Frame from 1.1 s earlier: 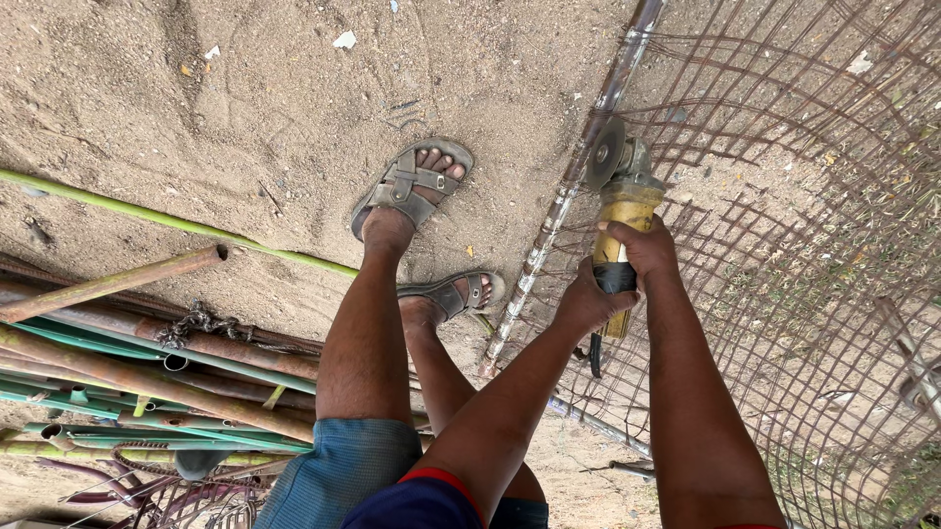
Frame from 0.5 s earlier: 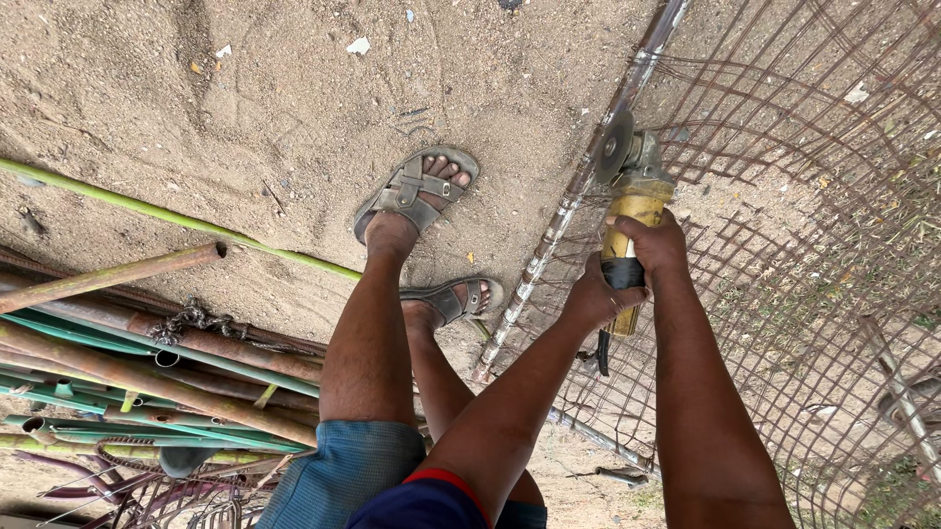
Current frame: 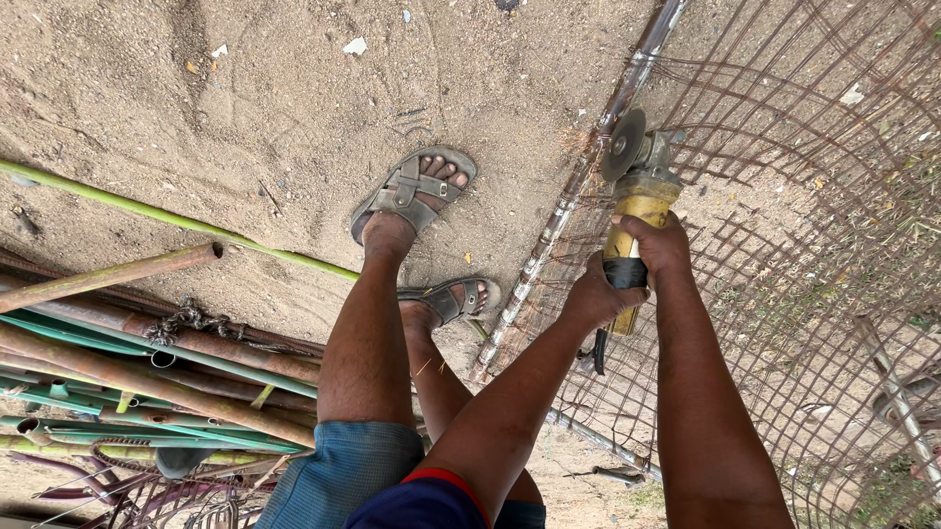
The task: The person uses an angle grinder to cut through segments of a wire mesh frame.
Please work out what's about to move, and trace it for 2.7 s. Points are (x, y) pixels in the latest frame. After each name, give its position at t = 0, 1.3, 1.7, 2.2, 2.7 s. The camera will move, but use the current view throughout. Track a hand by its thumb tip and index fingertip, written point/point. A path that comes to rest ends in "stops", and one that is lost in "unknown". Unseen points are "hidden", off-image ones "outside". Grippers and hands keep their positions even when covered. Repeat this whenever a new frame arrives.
yellow angle grinder: (638, 210) (664, 180) (674, 154) (671, 161) (663, 178)
left hand: (646, 303)/(607, 256) (670, 276)/(626, 228) (683, 253)/(635, 202) (677, 260)/(629, 208) (670, 273)/(624, 222)
right hand: (619, 223)/(639, 215) (640, 192)/(665, 180) (652, 166)/(679, 153) (649, 174)/(671, 162) (642, 190)/(666, 178)

